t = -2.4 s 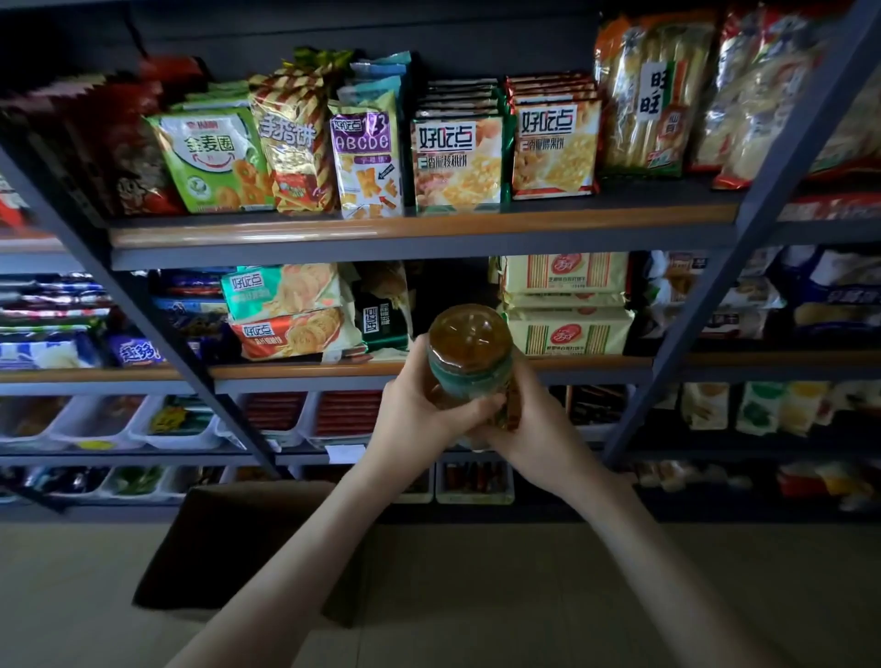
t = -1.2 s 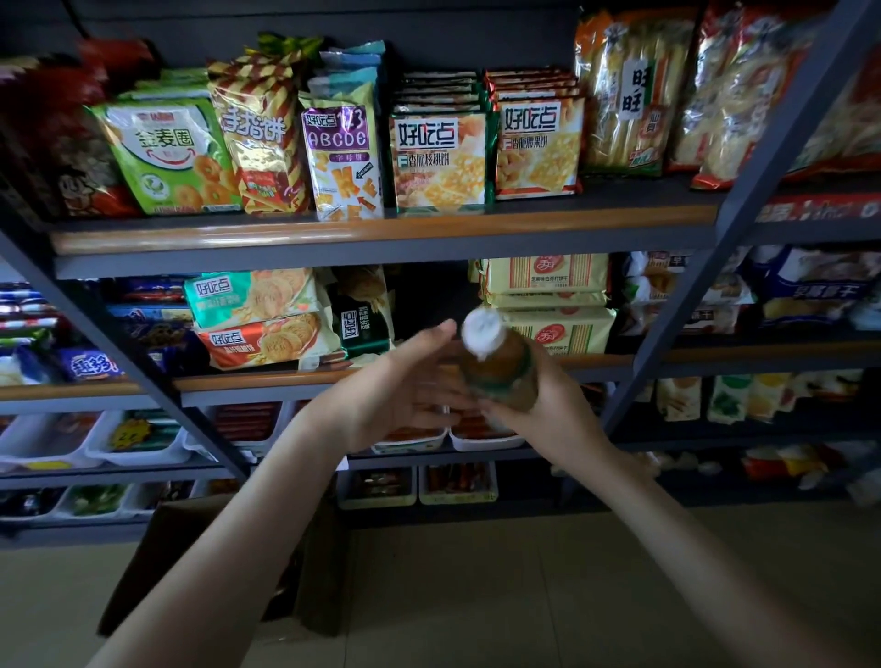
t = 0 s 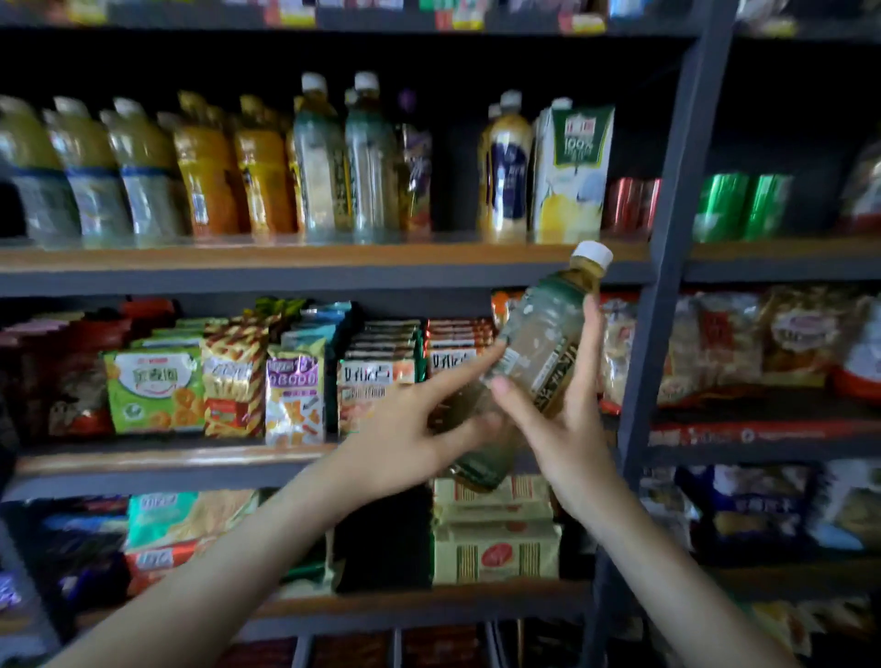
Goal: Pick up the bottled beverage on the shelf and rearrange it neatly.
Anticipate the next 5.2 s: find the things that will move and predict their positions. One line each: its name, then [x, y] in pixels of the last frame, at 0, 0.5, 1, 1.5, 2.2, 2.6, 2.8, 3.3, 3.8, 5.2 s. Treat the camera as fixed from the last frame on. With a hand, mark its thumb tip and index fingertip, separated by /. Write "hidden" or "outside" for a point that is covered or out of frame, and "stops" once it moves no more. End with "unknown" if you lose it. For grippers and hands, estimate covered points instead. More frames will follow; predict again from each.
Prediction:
green-label tea bottle with white cap: [530, 365] [539, 134] [474, 173] [462, 181] [451, 191] [449, 186] [437, 179] [437, 179] [437, 179] hidden
green-label tea bottle with white cap: [370, 163] [370, 163] [370, 163] [370, 163] [370, 163] [370, 163] [370, 163] [369, 173] [456, 180] [431, 177]
left hand: [498, 418]/[504, 340] [392, 211]/[402, 153] [412, 236]/[426, 168] [409, 237]/[425, 177] [403, 235]/[406, 200] [397, 229]/[407, 192] [364, 205]/[361, 154] [333, 215]/[344, 162] [396, 229]/[410, 163] [332, 192]/[314, 132]
right hand: [494, 378]/[592, 290] [490, 178]/[578, 86] [457, 200]/[490, 111] [455, 238]/[450, 131] [448, 236]/[440, 154] [451, 215]/[438, 143] [420, 175]/[407, 112] [355, 194]/[357, 109] [438, 207]/[455, 119] [401, 169]/[395, 106]

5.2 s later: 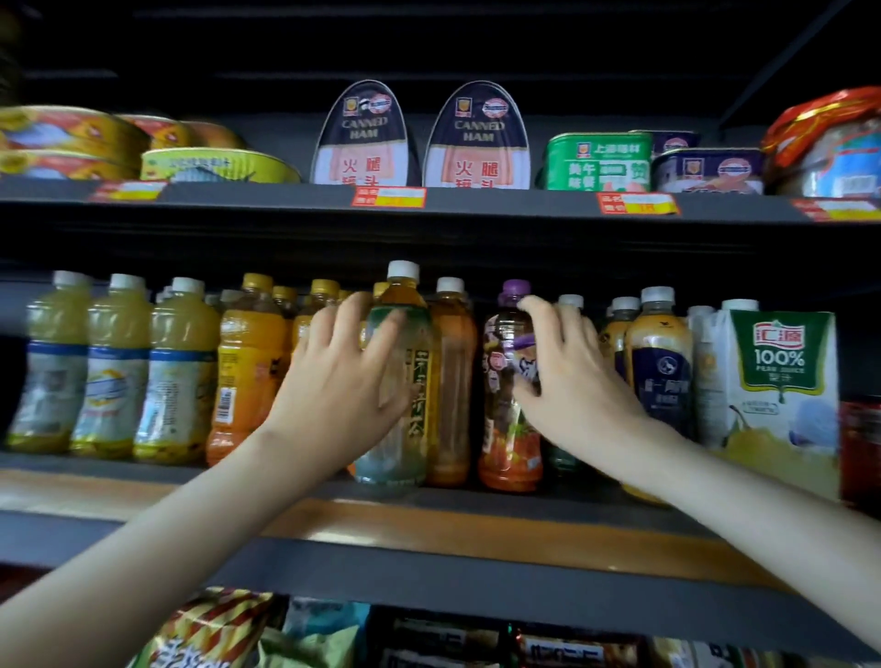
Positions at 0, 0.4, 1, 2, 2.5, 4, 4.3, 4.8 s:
green-label tea bottle with white cap: [396, 379] [406, 378] [568, 390] [585, 391] [583, 388] [583, 388] hidden hidden
left hand: [408, 392]/[397, 313] [391, 413]/[404, 319] [487, 428]/[518, 340] [443, 454]/[476, 340] [440, 439]/[460, 338] unknown
right hand: [513, 367]/[513, 287] [380, 448]/[396, 310] [541, 457]/[572, 295] [576, 430]/[589, 308] [481, 373]/[499, 293] unknown

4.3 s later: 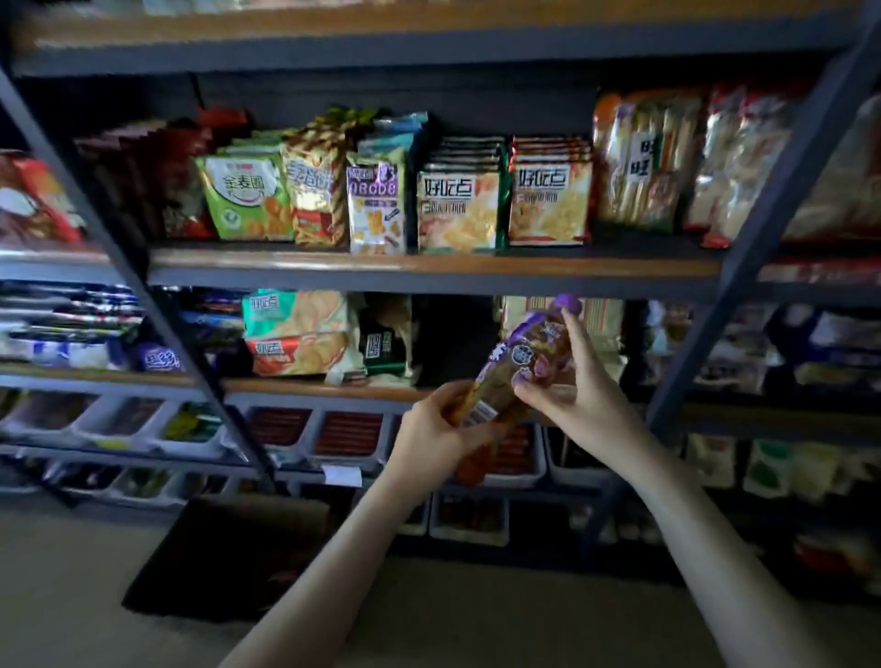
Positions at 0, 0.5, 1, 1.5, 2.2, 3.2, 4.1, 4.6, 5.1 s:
purple-capped iced tea bottle: [509, 381] [462, 462] [474, 437] [472, 411] [472, 436] [489, 416] [479, 409] [474, 406] [478, 397]
left hand: [505, 435]/[484, 395] [465, 461]/[467, 438] [458, 468]/[450, 415] [460, 478]/[437, 414] [461, 425]/[467, 427] [476, 440]/[475, 395] [443, 440]/[459, 394] [439, 444]/[450, 395] [445, 422]/[452, 355]
right hand: [510, 382]/[560, 298] [459, 486]/[454, 429] [439, 466]/[459, 430] [433, 427]/[464, 387] [481, 448]/[476, 393] [496, 399]/[487, 388] [473, 392]/[473, 381] [483, 450]/[446, 384] [450, 425]/[473, 387]

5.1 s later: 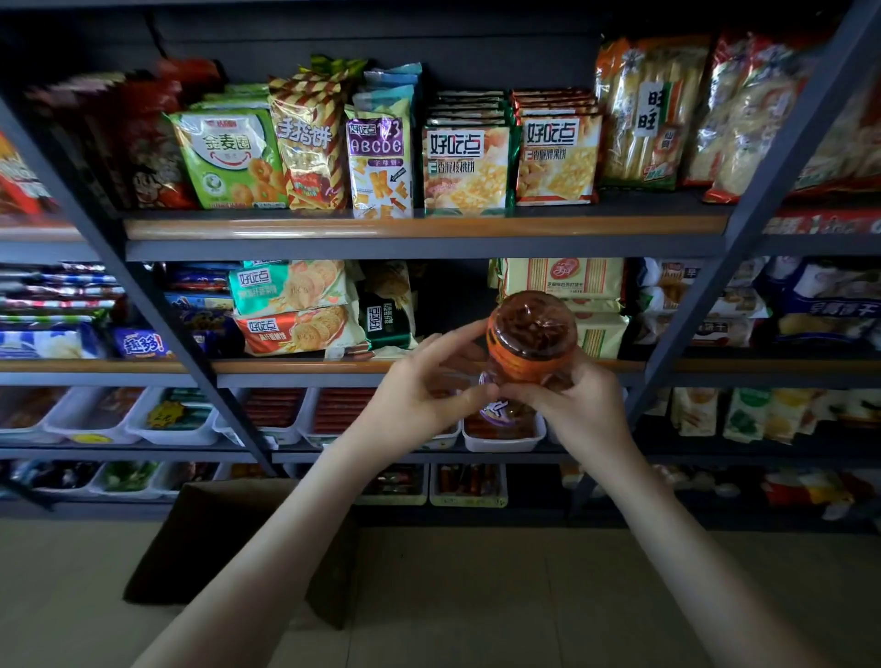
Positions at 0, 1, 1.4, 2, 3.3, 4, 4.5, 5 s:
purple-capped iced tea bottle: [520, 361] [456, 153] [445, 46] outside outside outside outside outside
left hand: [499, 386]/[496, 319] [398, 178]/[376, 174] [427, 153]/[378, 104] outside outside outside outside outside
right hand: [495, 391]/[517, 351] [462, 181]/[536, 81] [426, 86]/outside outside outside outside outside outside

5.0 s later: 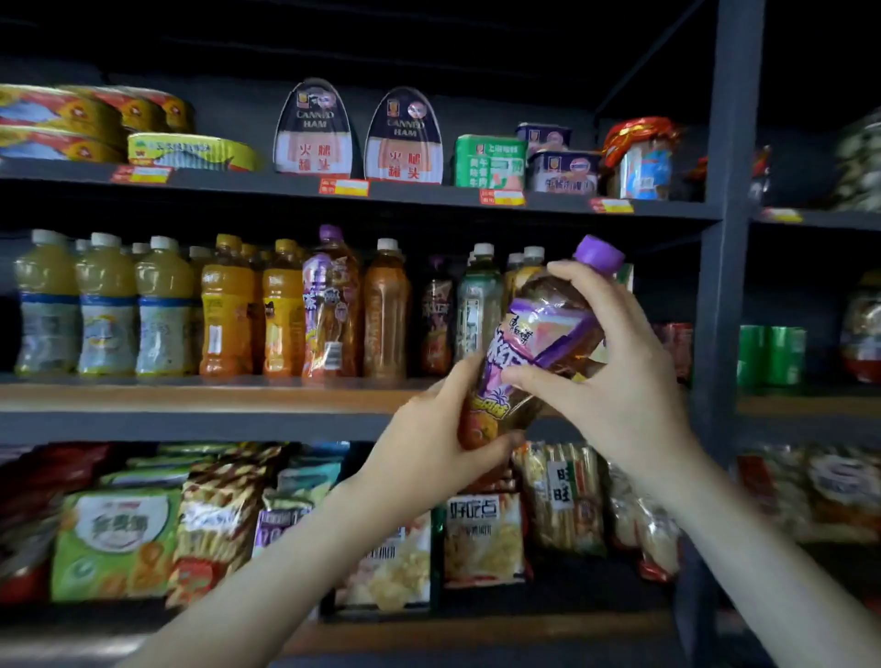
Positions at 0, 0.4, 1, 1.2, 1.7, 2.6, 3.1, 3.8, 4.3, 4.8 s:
purple-capped iced tea bottle: [534, 347] outside outside outside outside outside outside [466, 575] [445, 285] [393, 305]
left hand: [524, 432]/[494, 336] outside outside outside outside outside outside outside/[419, 590] [320, 354]/[330, 298] [339, 318]/[336, 262]
right hand: [502, 375]/[540, 270] outside/[498, 581] outside outside outside outside outside outside/[520, 518] [400, 335]/[481, 230] [359, 326]/[404, 240]

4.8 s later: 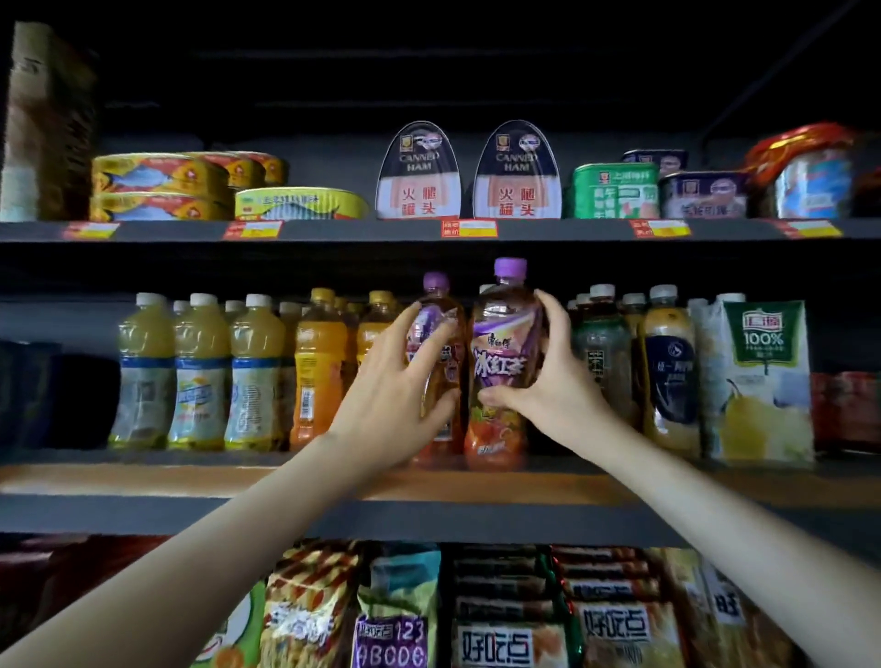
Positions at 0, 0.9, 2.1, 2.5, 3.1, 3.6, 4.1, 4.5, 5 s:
purple-capped iced tea bottle: [502, 365] [466, 373] [466, 370] [467, 372] [459, 373] [459, 373] hidden hidden hidden
purple-capped iced tea bottle: hidden [538, 371] [537, 371] [546, 378] [737, 425] outside outside outside outside
left hand: [455, 386]/[450, 320] [498, 401]/[496, 332] [501, 401]/[493, 330] [494, 405]/[494, 332] [591, 495]/[572, 478] outside outside outside outside
right hand: [478, 394]/[528, 290] [527, 372]/[512, 306] [537, 372]/[514, 309] [542, 378]/[524, 319] [682, 459]/[755, 356] outside outside outside outside

